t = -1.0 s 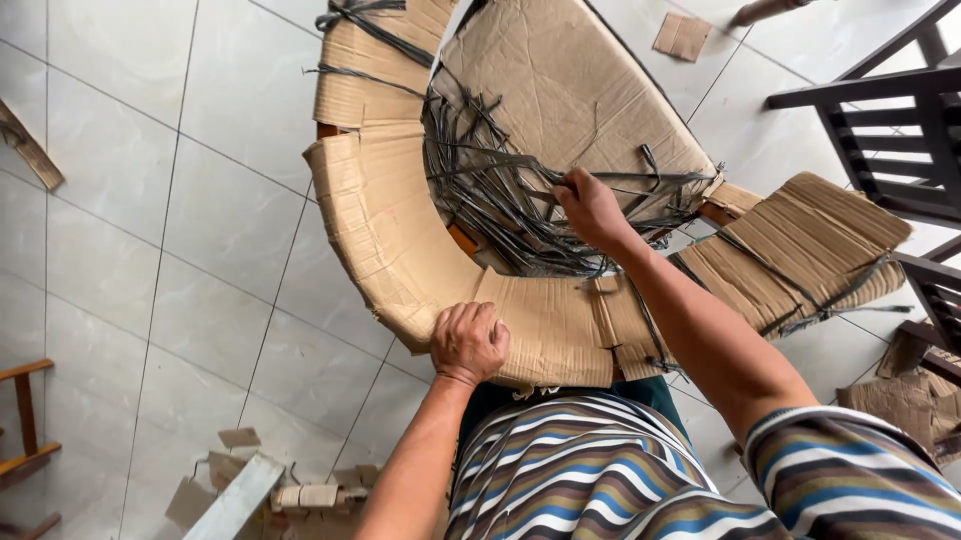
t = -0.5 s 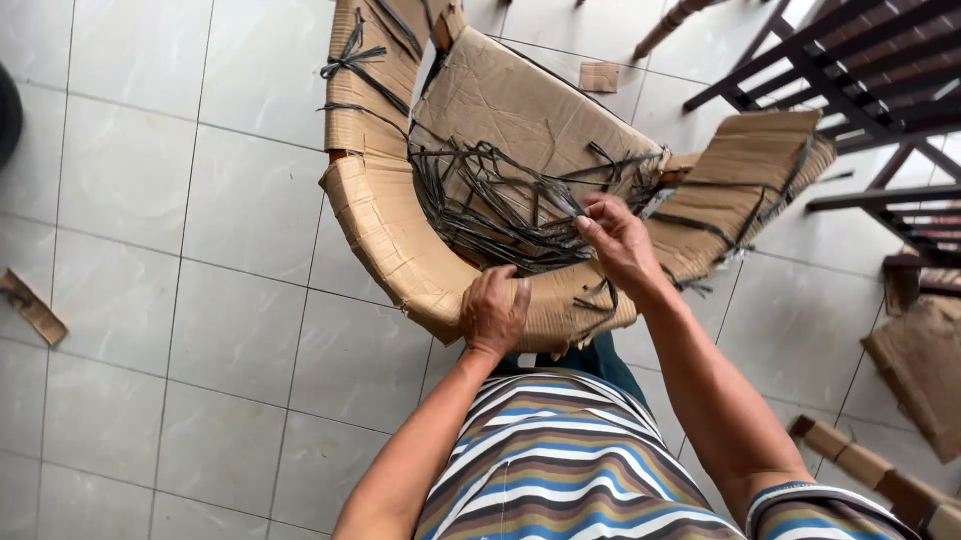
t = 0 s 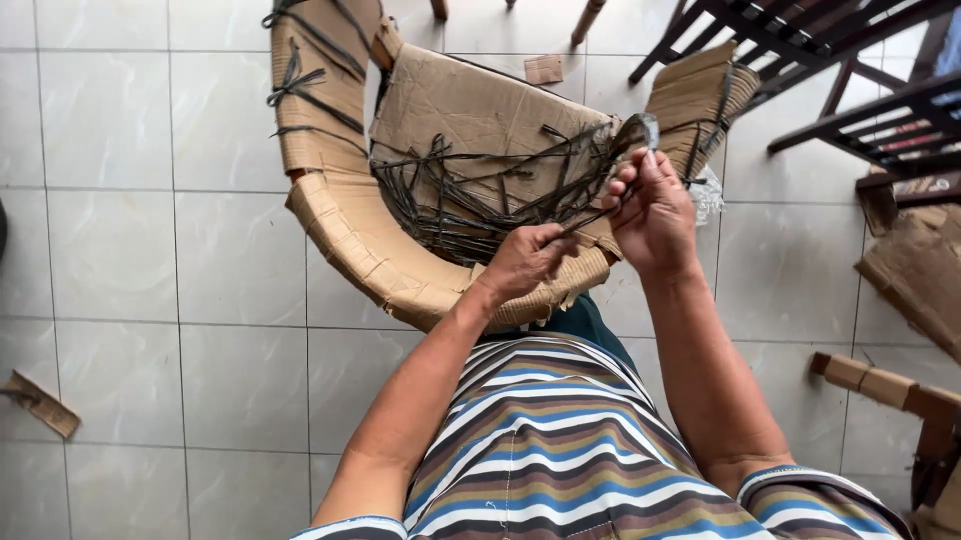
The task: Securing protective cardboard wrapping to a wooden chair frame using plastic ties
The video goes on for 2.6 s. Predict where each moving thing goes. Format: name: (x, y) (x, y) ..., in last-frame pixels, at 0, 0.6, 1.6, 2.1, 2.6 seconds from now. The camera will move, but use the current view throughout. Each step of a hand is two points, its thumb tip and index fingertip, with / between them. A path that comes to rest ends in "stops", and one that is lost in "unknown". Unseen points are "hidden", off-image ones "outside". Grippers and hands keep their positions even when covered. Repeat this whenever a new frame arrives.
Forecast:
black plastic tie strip: (620, 150) (685, 289) (654, 388) (704, 384) (636, 395)
left hand: (572, 243)/(576, 255) (528, 231)/(525, 259) (559, 311)/(553, 265) (562, 309)/(565, 261) (558, 259)/(548, 264)
right hand: (652, 157)/(640, 156) (765, 268)/(772, 270) (704, 378)/(693, 372) (696, 404)/(691, 393) (667, 372)/(658, 366)

